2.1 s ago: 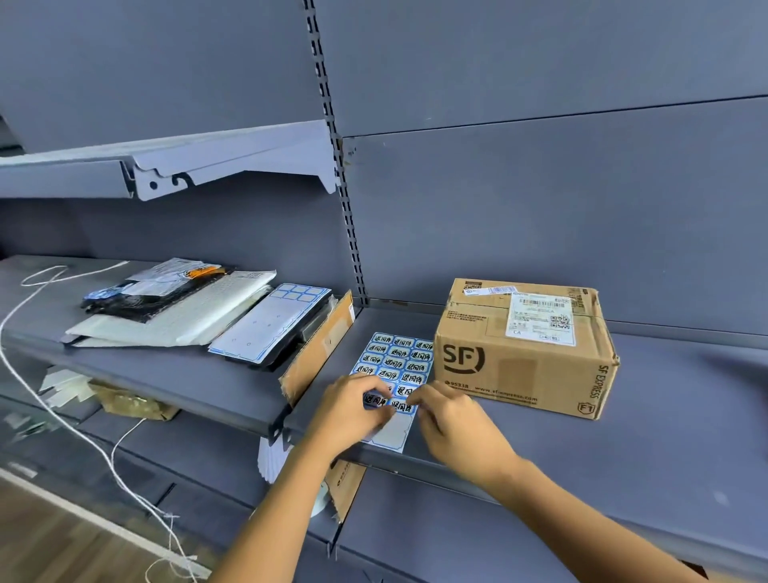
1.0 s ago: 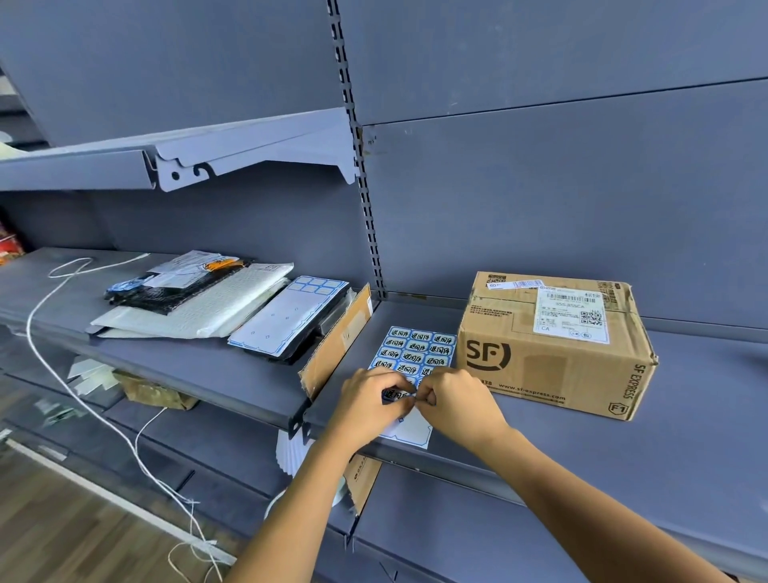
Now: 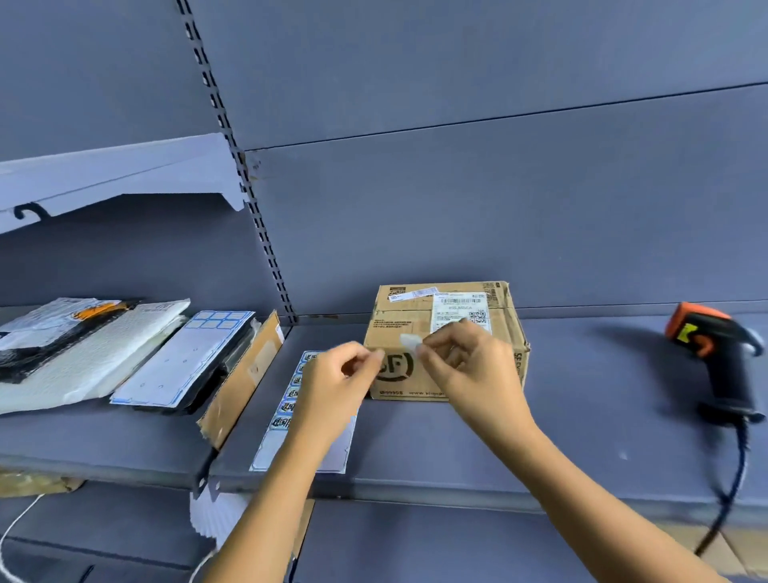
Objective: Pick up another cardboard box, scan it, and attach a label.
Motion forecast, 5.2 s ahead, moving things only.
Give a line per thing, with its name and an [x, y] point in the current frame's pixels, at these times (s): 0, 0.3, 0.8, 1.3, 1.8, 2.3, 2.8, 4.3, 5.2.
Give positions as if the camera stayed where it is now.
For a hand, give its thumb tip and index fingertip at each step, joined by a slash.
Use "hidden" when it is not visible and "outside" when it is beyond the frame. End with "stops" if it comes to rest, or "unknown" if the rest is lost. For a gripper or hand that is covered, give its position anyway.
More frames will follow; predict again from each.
SF Express cardboard box: [444, 337] [444, 337] [444, 337] [444, 337] [444, 337] [444, 337] [444, 337] [445, 338] outside
blue-bordered label sticker: [410, 343] [486, 327] [519, 320] [515, 310] [513, 302] [507, 319] [514, 318] [507, 321] outside
left hand: [376, 353]/[377, 375] [473, 307]/[475, 338] [506, 318]/[514, 328] [497, 308]/[502, 323] [497, 298]/[499, 312] [483, 315]/[480, 318] [513, 344]/[508, 330] [387, 299]/[367, 290] [679, 377]/[709, 397]
right hand: [417, 348]/[422, 358] [510, 323]/[510, 335] [534, 328]/[534, 350] [542, 291]/[536, 318] [531, 297]/[527, 307] [525, 306]/[534, 325] [527, 317]/[547, 323] [508, 329]/[503, 349] outside

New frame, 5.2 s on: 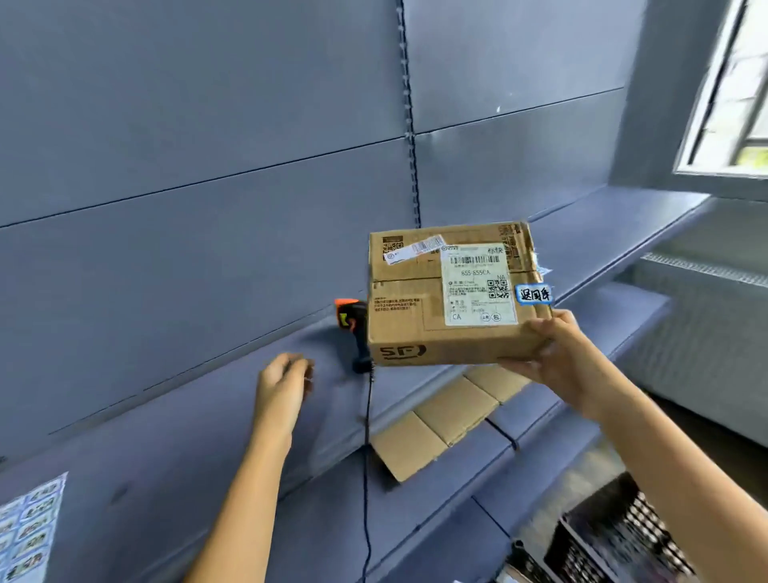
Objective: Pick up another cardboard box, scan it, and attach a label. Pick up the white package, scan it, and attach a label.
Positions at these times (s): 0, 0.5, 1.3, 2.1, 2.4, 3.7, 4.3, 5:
SF Express cardboard box: [456, 295] outside outside [754, 417] [682, 430] [630, 568] [634, 557] [634, 557]
blue-bordered label sticker: [534, 295] outside outside outside [734, 431] [664, 564] [662, 556] [662, 556]
left hand: [302, 362]/[314, 368] [649, 426]/[665, 446] outside [722, 426]/[701, 446] [673, 448]/[656, 460] outside [640, 537]/[637, 535] [612, 455]/[627, 446]
right hand: [520, 324]/[529, 318] outside outside outside [765, 420]/[761, 442] outside [688, 541]/[704, 533] [655, 406]/[675, 401]

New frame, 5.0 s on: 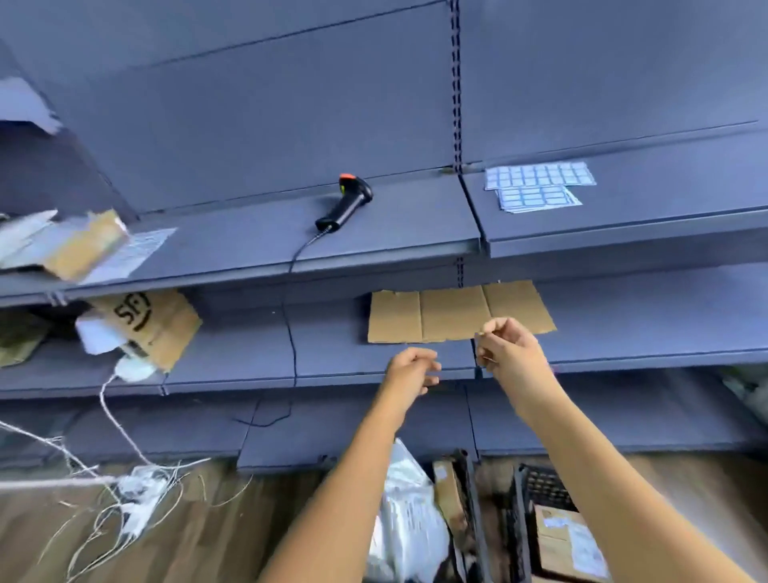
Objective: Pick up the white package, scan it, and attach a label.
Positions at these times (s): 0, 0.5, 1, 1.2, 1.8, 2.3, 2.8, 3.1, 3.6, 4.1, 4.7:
white plastic mailer package: hidden [398, 524] [398, 524] [394, 505] [414, 511] [389, 477] [310, 376] [240, 348] [203, 254] [185, 189] [202, 193]
left hand: [426, 360]/[440, 359] [278, 385]/[289, 384] [322, 477]/[321, 478] [344, 497]/[346, 496] [362, 509]/[367, 505] [354, 510]/[365, 459] [281, 417]/[288, 395] [202, 358]/[209, 347] [177, 267]/[194, 261] [175, 200]/[185, 195] [196, 201]/[210, 198]
right hand: [479, 339]/[484, 337] [311, 367]/[308, 364] [350, 471]/[355, 466] [369, 505]/[392, 497] [396, 518]/[410, 513] [387, 452]/[396, 464] [323, 347]/[329, 369] [299, 309]/[312, 310] [244, 277]/[251, 271] [250, 199]/[257, 197] [325, 211]/[330, 219]

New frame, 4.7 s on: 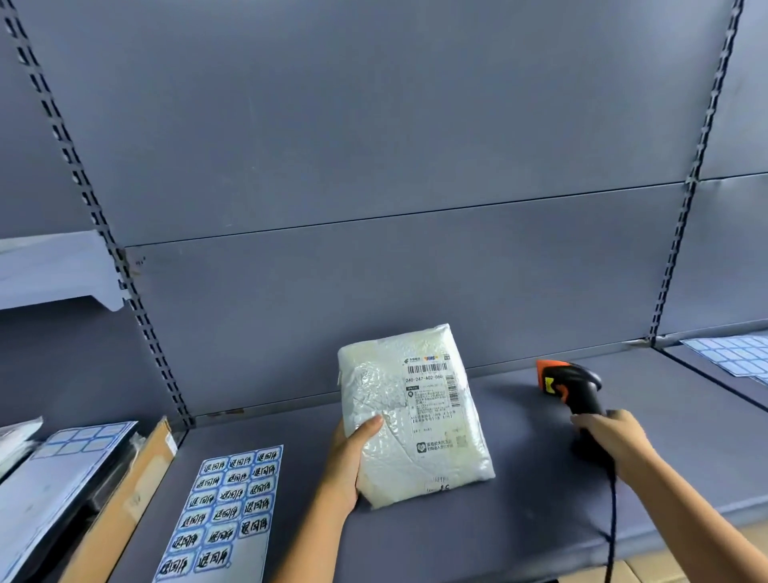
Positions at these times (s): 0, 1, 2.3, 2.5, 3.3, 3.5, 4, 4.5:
white plastic mailer package: [412, 415] [408, 410] [392, 428] [389, 436] [365, 493] stops
black and orange barcode scanner: [580, 400] [494, 411] [525, 415] [497, 413] [434, 489] stops
left hand: [387, 422]/[383, 407] [392, 420]/[388, 404] [373, 434]/[370, 417] [367, 443]/[368, 422] [217, 557]/[224, 538] [223, 566]/[225, 542] [233, 559]/[227, 538] [229, 559]/[223, 543]
right hand: [575, 423]/[585, 435] [477, 451]/[482, 411] [530, 416]/[545, 426] [489, 396]/[500, 393] [388, 454]/[411, 454] [385, 449]/[401, 412] [259, 521]/[221, 522] [274, 546]/[242, 559]

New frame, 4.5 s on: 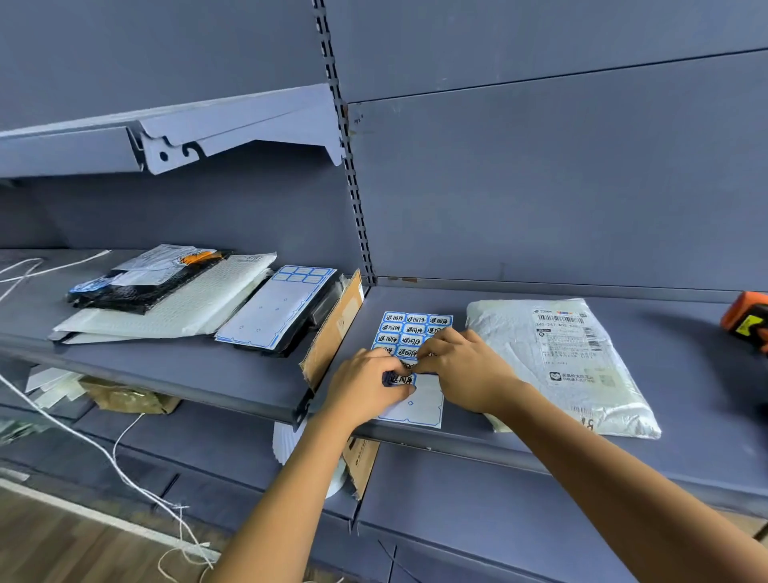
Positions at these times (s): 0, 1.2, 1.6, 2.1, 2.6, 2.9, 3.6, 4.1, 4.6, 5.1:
blue-bordered label sticker: [398, 379] [398, 383] [394, 382] [392, 385] [390, 386] [389, 384] [398, 370] [468, 313] [607, 317] [618, 348]
left hand: [414, 383]/[407, 371] [413, 387]/[409, 377] [416, 384]/[409, 380] [413, 393]/[408, 384] [408, 389]/[406, 390] [408, 386]/[404, 391] [392, 371]/[393, 375] [464, 307]/[462, 313] [596, 308]/[596, 314] [581, 342]/[583, 338]
right hand: [450, 386]/[421, 387] [444, 373]/[416, 375] [441, 370]/[411, 368] [443, 375]/[414, 380] [440, 372]/[412, 376] [444, 377]/[411, 375] [432, 369]/[411, 366] [497, 303]/[496, 329] [604, 316]/[611, 328] [638, 362]/[640, 364]

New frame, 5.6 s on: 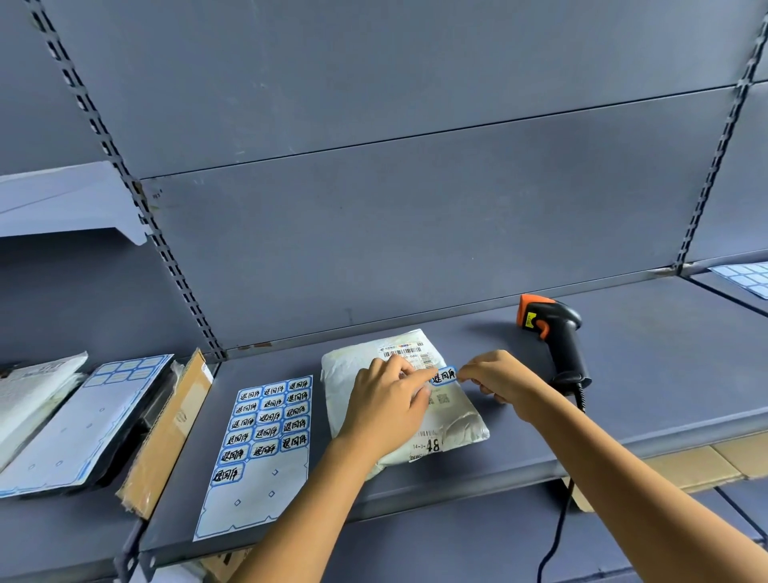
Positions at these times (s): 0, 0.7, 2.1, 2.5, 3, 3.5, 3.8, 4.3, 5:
white plastic mailer package: [402, 398] [402, 398] outside hidden hidden outside outside outside outside
blue-bordered label sticker: [443, 376] hidden outside hidden hidden hidden outside outside outside
left hand: [426, 386]/[434, 374] [461, 419]/[455, 365] outside unknown
right hand: [460, 375]/[458, 381] [457, 380]/[460, 388] outside unknown

